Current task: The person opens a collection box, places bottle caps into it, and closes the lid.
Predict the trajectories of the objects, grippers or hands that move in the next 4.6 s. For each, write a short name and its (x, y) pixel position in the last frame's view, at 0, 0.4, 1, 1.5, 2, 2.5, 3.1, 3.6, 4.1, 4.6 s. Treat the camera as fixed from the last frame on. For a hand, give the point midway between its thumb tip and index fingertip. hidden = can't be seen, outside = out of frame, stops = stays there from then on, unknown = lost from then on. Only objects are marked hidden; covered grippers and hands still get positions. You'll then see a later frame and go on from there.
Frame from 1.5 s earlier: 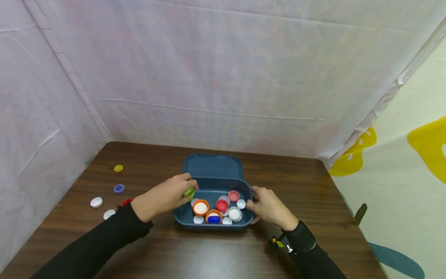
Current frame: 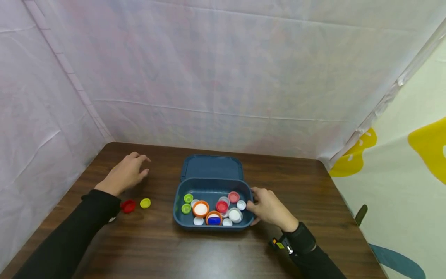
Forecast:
dark yellow bottle cap: hidden hidden hidden hidden (144, 170) (180, 190) (189, 223) stops
left hand: (149, 167) (133, 165) (123, 171) (125, 172) (148, 173) (182, 193) (192, 205) (179, 189) (152, 183) (130, 187)

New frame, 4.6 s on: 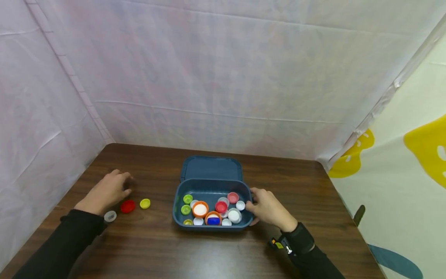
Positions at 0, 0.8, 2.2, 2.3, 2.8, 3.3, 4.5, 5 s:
blue bottle cap: hidden (121, 188) (192, 206) (190, 208) (183, 218) stops
left hand: (130, 187) (123, 188) (194, 208) (195, 208) (187, 200) (167, 191) (150, 204) (153, 203)

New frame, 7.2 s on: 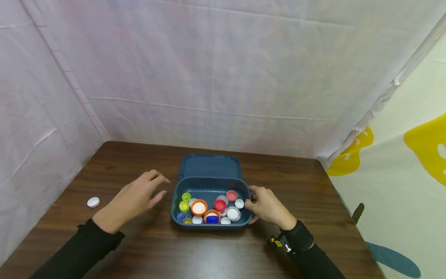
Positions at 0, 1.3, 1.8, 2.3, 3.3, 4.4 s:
white bottle cap: (93, 202) hidden hidden (131, 189) (186, 196) (186, 196)
left hand: (166, 188) (98, 199) (100, 200) (135, 188) (188, 195) (148, 195)

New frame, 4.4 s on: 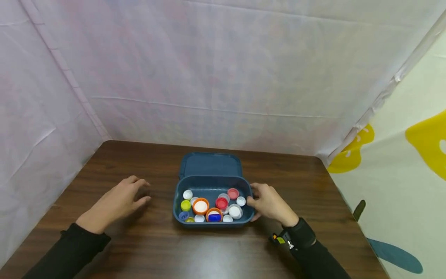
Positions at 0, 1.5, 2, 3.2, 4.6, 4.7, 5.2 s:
red bottle cap: hidden (158, 187) (190, 189) (198, 193) stops
left hand: (149, 194) (163, 189) (193, 193) (174, 190) (113, 216) (112, 216) (118, 209)

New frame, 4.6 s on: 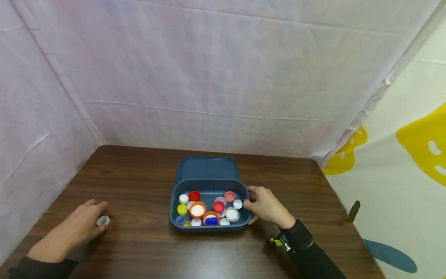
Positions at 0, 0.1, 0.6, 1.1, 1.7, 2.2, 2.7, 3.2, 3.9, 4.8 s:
white ringed bottle cap: (103, 221) (102, 220) (108, 215) (147, 192) (193, 194) (207, 201) stops
left hand: (108, 222) (108, 221) (113, 215) (152, 193) (196, 197) (206, 199) (194, 195) (177, 192) (176, 194) (174, 192)

